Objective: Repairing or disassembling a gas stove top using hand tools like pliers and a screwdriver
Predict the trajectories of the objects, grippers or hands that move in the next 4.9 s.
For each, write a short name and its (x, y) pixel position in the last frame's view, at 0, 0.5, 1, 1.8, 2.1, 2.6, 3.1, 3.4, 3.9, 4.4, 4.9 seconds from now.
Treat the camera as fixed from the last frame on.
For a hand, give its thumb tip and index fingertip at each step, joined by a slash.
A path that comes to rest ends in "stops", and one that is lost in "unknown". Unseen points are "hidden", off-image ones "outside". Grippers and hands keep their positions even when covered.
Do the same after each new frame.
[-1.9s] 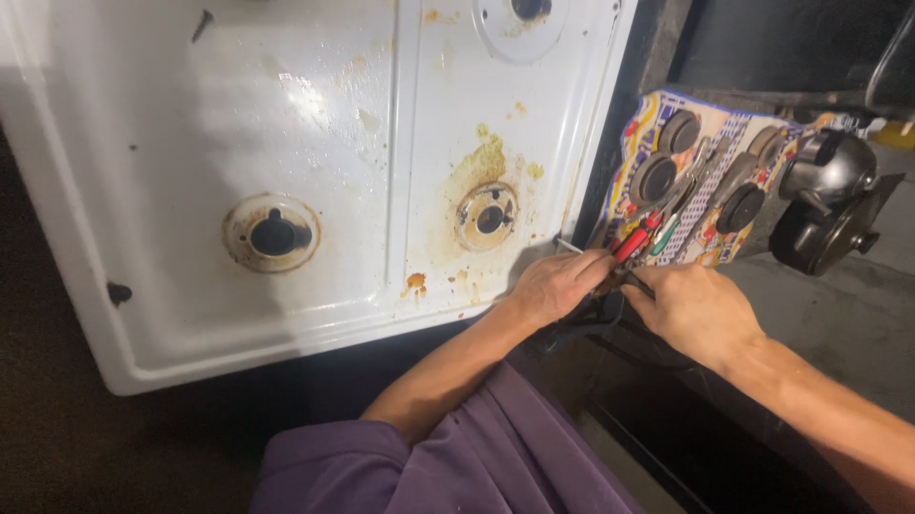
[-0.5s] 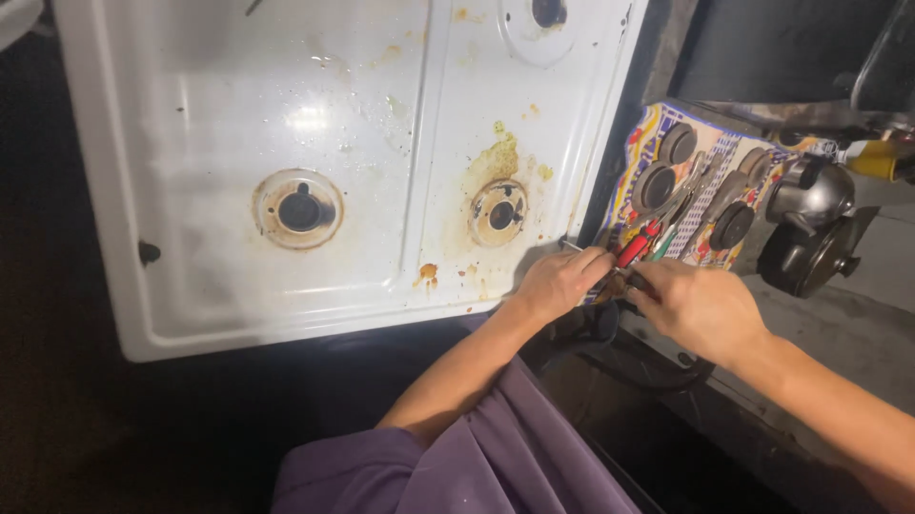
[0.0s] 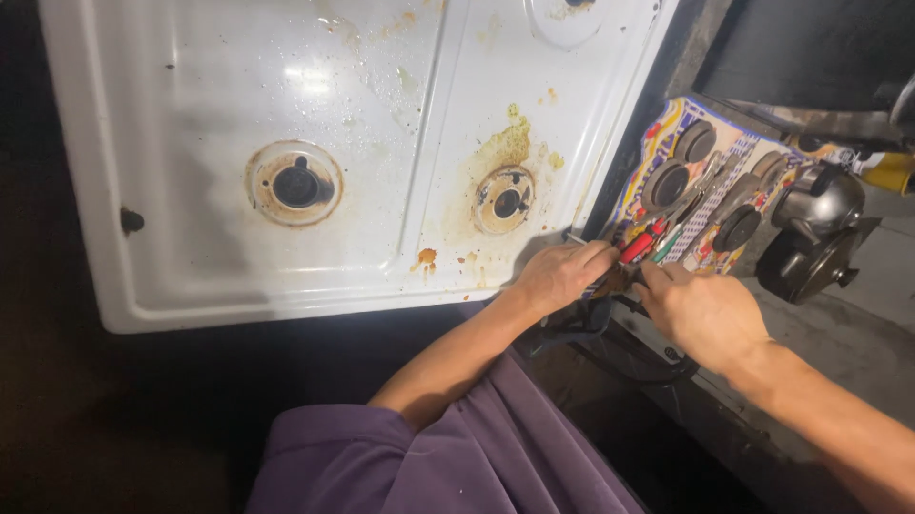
screwdriver with dark red and black handle: (625, 267) (630, 278) (629, 271) (630, 273) (636, 273) (633, 271) (633, 277) (635, 278) (647, 277) (651, 287) (650, 291)
left hand: (596, 265)/(610, 256) (589, 265)/(608, 257) (604, 265)/(611, 256) (587, 261)/(610, 255) (593, 258)/(611, 254) (604, 256)/(612, 253) (600, 261)/(603, 263) (607, 265)/(597, 263) (619, 272)/(613, 265) (617, 274)/(613, 263) (627, 280)/(623, 274)
right hand: (636, 295)/(655, 285) (644, 294)/(659, 290) (643, 294)/(651, 293) (651, 298)/(658, 288) (655, 298)/(661, 295) (658, 297)/(666, 291) (650, 306)/(652, 296) (652, 311)/(669, 292) (665, 314)/(683, 290) (686, 318)/(686, 301) (686, 325)/(685, 311)

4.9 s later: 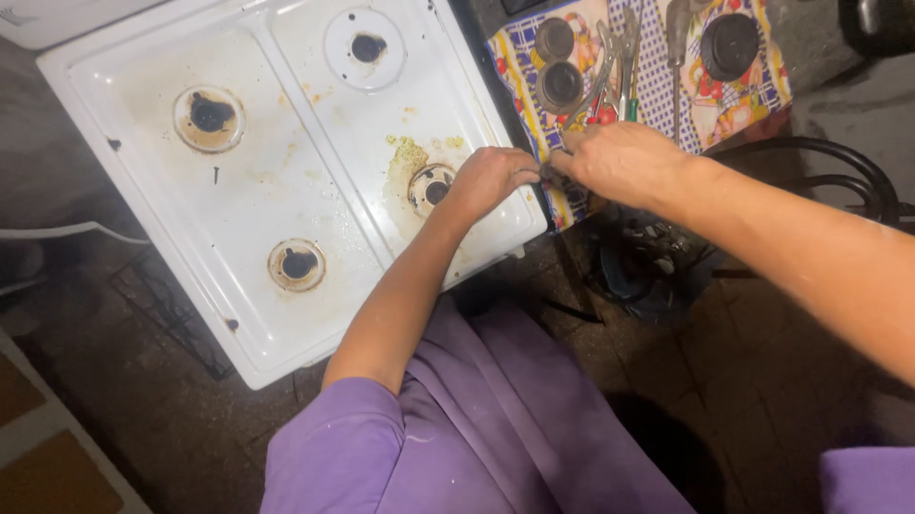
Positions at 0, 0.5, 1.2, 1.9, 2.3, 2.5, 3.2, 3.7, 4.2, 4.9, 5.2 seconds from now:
screwdriver with dark red and black handle: (549, 173) (534, 160) (550, 161) (545, 167) (536, 175) (548, 180) (627, 200) (627, 188) (630, 180) (630, 173) (628, 165)
left hand: (540, 178)/(537, 176) (529, 177)/(528, 178) (530, 179)/(524, 175) (547, 180)/(534, 172) (540, 185)/(529, 172) (537, 191)/(530, 172) (514, 181)/(512, 182) (524, 174)/(523, 175) (525, 177)/(514, 176) stops
right hand: (576, 175)/(574, 166) (565, 173)/(566, 164) (548, 177)/(584, 146) (556, 156)/(563, 151) (546, 161)/(562, 152) (562, 166)/(573, 159) (668, 193)/(663, 198) (668, 179)/(663, 184) (671, 172)/(667, 177) (667, 160)/(662, 164) (668, 149)/(665, 159)

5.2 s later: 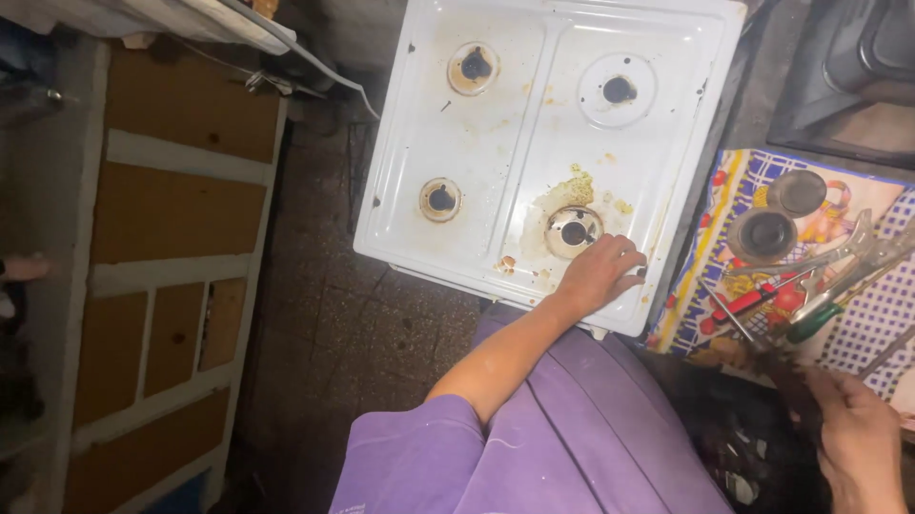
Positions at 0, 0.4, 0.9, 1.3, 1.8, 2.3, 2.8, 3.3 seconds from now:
screwdriver with dark red and black handle: (761, 350) (766, 350) (755, 362) (817, 363) (904, 302) (875, 289) stops
small dark metal fastener: (640, 271) (640, 269) (637, 256) (633, 222) (627, 180) stops
left hand: (643, 279)/(638, 266) (643, 284)/(640, 265) (639, 265)/(640, 249) (630, 211)/(633, 210) (602, 266)/(597, 264) (561, 309)/(557, 306) (484, 325)/(481, 317) (478, 347)/(472, 335)
right hand: (811, 368)/(800, 374) (814, 367)/(807, 367) (797, 379)/(789, 386) (856, 391)/(834, 387) (863, 346)/(910, 339) (851, 509)/(844, 501) (690, 448)/(708, 444) (673, 492)/(672, 500)

